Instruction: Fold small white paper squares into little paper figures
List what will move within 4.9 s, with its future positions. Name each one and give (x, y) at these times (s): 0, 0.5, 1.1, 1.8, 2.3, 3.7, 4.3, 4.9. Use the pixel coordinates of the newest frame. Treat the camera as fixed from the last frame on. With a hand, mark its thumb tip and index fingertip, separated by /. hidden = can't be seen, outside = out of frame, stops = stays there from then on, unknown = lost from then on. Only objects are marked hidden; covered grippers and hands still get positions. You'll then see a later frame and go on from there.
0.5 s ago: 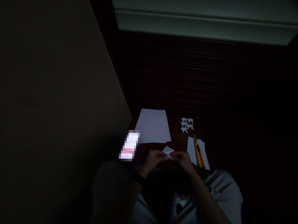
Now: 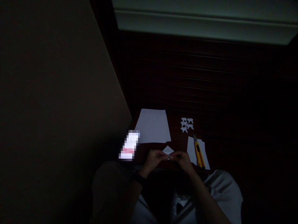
left hand: (168, 157)/(167, 157) (168, 158)/(166, 155) (168, 158)/(165, 155) (168, 159)/(166, 156) (168, 158)/(166, 155) (169, 156)/(167, 155) (168, 156)/(164, 153) (167, 155)/(163, 152)
right hand: (171, 156)/(170, 156) (171, 157)/(172, 155) (171, 157)/(173, 153) (171, 157)/(170, 156) (171, 157)/(170, 157) (171, 155)/(170, 155) (171, 155)/(170, 155) (171, 155)/(176, 153)

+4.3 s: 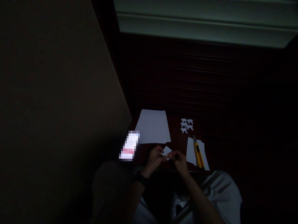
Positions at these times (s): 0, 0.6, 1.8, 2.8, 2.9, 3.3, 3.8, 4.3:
left hand: (168, 157)/(164, 153) (168, 155)/(163, 152) (167, 154)/(165, 149) (168, 154)/(167, 159) stops
right hand: (171, 155)/(170, 156) (171, 156)/(176, 153) (169, 158)/(172, 149) stops

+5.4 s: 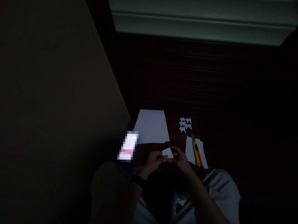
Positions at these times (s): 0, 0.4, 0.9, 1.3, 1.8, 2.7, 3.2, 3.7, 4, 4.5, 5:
left hand: (167, 156)/(165, 161) (167, 156)/(167, 159) (169, 158)/(167, 160) (169, 160)/(166, 162) (169, 157)/(168, 160) (167, 154)/(168, 155) (166, 153)/(166, 155) (166, 154)/(167, 153) (166, 153)/(165, 148) (165, 153)/(166, 150) (166, 155)/(167, 151)
right hand: (169, 159)/(171, 148) (173, 155)/(174, 147) (173, 154)/(173, 148) (172, 155)/(171, 149) (173, 154)/(172, 149) (173, 153)/(171, 152) (172, 160)/(170, 151) (171, 161)/(169, 154) (170, 163)/(169, 155) (168, 165)/(166, 157) (168, 164)/(167, 159)

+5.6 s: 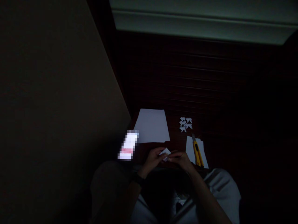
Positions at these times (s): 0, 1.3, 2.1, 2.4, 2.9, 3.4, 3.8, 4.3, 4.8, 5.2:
right hand: (170, 160)/(168, 157) (170, 157)/(170, 158) (169, 158)/(170, 158) (171, 155)/(170, 156) (170, 157)/(171, 154) (170, 155)/(171, 155) (170, 156)/(169, 157) (170, 154)/(170, 156) (170, 155)/(171, 155) (171, 156)/(172, 152)

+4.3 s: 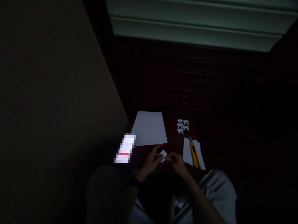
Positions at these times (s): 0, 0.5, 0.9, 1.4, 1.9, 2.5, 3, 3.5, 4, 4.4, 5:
left hand: (163, 156)/(163, 148) (165, 159)/(165, 157) stops

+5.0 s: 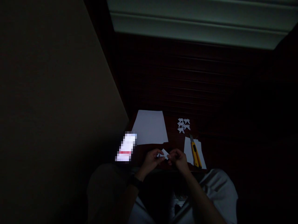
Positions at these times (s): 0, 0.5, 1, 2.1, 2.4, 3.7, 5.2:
left hand: (165, 158)/(164, 156) (165, 159)/(164, 156) (166, 161)/(164, 157) (165, 160)/(164, 156) (166, 161)/(164, 156) (167, 161)/(165, 150) (165, 158)/(162, 148)

